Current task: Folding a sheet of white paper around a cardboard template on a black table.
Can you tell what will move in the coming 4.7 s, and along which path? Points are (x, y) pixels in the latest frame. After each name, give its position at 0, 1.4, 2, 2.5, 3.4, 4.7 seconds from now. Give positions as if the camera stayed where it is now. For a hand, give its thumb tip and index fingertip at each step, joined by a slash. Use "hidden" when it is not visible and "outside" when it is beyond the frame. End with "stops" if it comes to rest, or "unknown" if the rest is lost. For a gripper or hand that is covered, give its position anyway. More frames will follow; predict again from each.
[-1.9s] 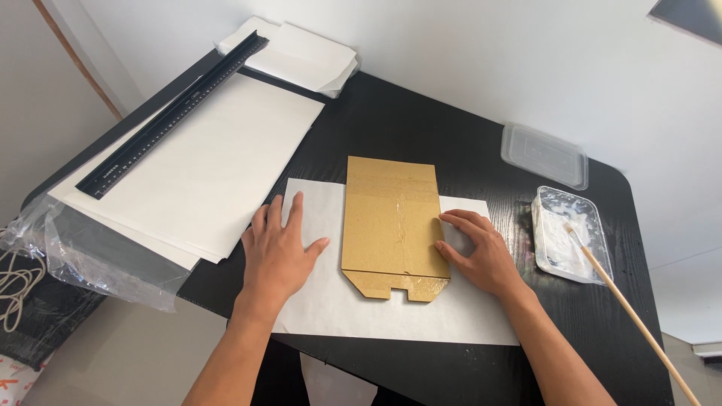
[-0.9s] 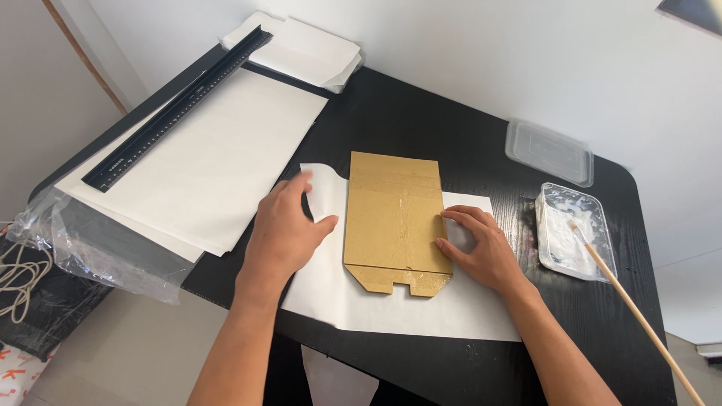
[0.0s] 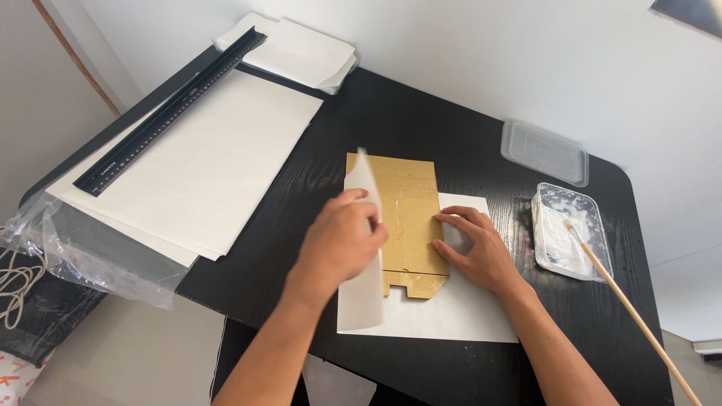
left hand: (382, 229)/(377, 233) (396, 235)/(389, 206) (399, 242)/(401, 213) (401, 246)/(402, 217) (403, 249)/(400, 217) (392, 240)/(397, 201)
right hand: (432, 240)/(436, 216) (432, 240)/(435, 216) (433, 241)/(434, 217) (434, 240)/(435, 215) (476, 238)/(476, 238) (394, 248)/(389, 222)

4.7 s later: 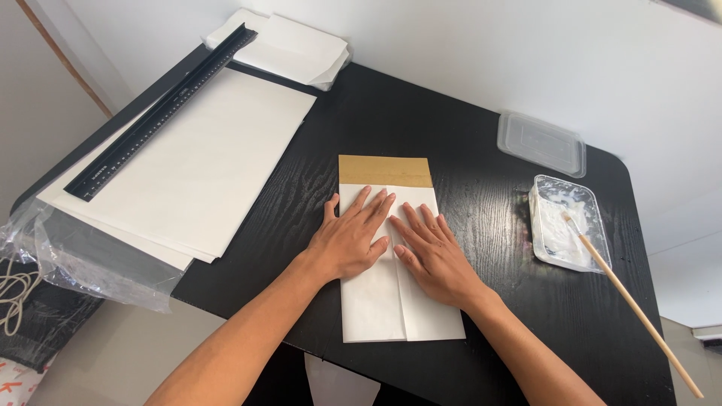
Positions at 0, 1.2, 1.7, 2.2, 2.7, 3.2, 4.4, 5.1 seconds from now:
white paper sheet: (398, 262) (400, 261) (407, 264) (382, 266) stops
left hand: (390, 238)/(394, 198) (439, 373)/(450, 344) (406, 375)/(381, 324) (332, 322)/(312, 307) (328, 254)/(331, 235) (330, 257)/(332, 235) (329, 258)/(333, 235) (309, 251)/(292, 218)
right hand: (392, 247)/(386, 220) (375, 322)/(358, 265) (423, 260)/(419, 225) (436, 244)/(432, 217) (455, 235)/(444, 220) (445, 242)/(437, 223) (445, 243)/(437, 222) (434, 241)/(438, 220)

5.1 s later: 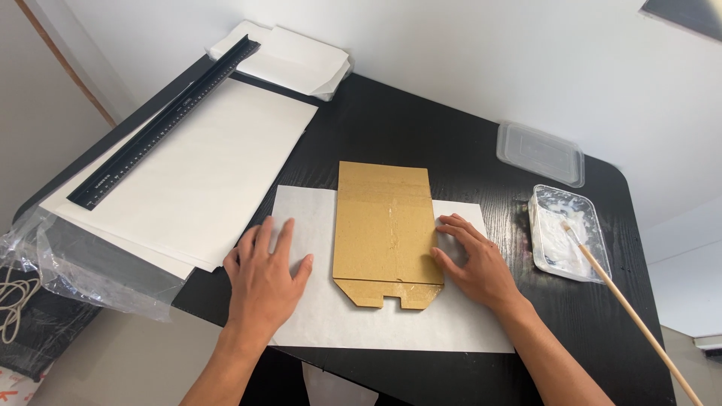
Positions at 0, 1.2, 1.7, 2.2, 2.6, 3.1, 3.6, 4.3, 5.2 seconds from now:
white paper sheet: (381, 268) (386, 270) (387, 268) (406, 271) stops
left hand: (308, 258)/(292, 226) (308, 234)/(282, 221) (301, 245)/(278, 248) (375, 243)/(375, 246) (393, 258)/(393, 259) (385, 238)/(387, 232) (397, 245)/(389, 210) (334, 209)/(354, 189) (370, 262)/(377, 236)

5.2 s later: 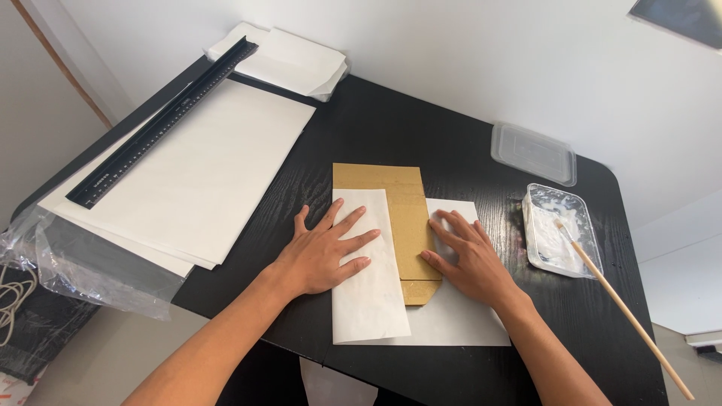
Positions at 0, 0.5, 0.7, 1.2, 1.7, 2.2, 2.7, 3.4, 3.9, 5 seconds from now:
white paper sheet: (404, 268) (404, 268) (407, 268) (413, 267) (391, 264) (392, 267) (395, 262) (398, 273) (378, 266) (380, 265)
left hand: (369, 259)/(376, 234) (369, 260)/(376, 235) (369, 261)/(376, 235) (369, 261)/(375, 235) (377, 281)/(379, 238) (380, 279)/(381, 242) (401, 353)/(400, 332) (410, 363)/(393, 312) (331, 267)/(327, 250) (331, 247)/(328, 234)
right hand: (422, 251)/(433, 220) (442, 243)/(473, 207) (443, 247)/(467, 206) (475, 248)/(483, 232) (414, 238)/(409, 254) (390, 254)/(396, 253) (399, 269)/(396, 241) (422, 249)/(422, 224) (432, 232)/(428, 214) (442, 252)/(432, 227)

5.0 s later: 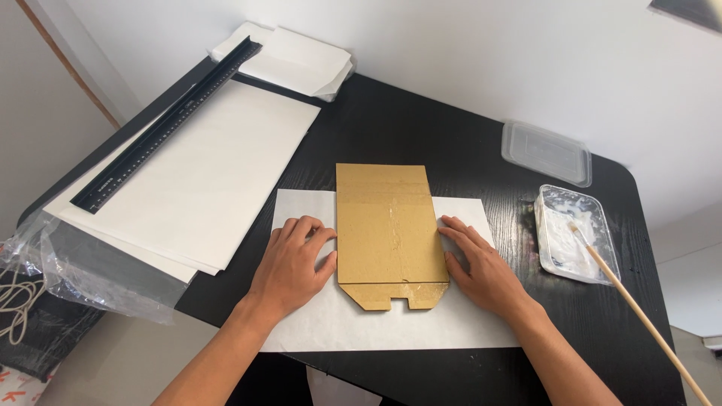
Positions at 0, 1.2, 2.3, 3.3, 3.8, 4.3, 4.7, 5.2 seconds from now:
left hand: (336, 252)/(333, 239) (337, 267)/(338, 229) (338, 266)/(337, 229) (335, 272)/(338, 228) stops

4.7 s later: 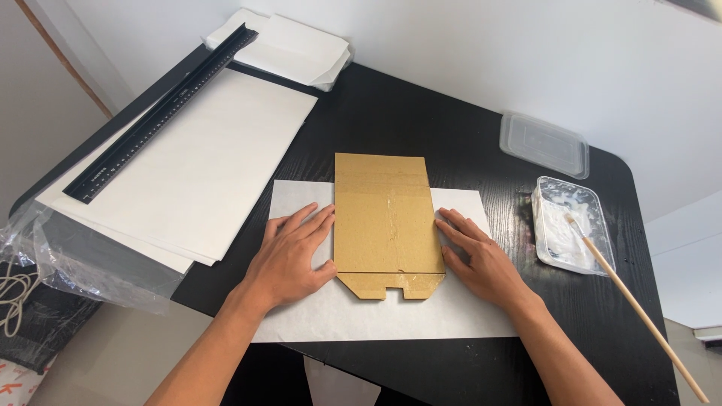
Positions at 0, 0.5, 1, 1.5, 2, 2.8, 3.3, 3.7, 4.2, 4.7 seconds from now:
left hand: (331, 265)/(334, 219) (330, 265)/(335, 219) (330, 265)/(334, 219) (330, 265)/(334, 218) (330, 265)/(334, 217) (330, 265)/(336, 218) (331, 265)/(335, 217) (331, 261)/(333, 219) (306, 241)/(273, 212) (300, 246)/(266, 193)

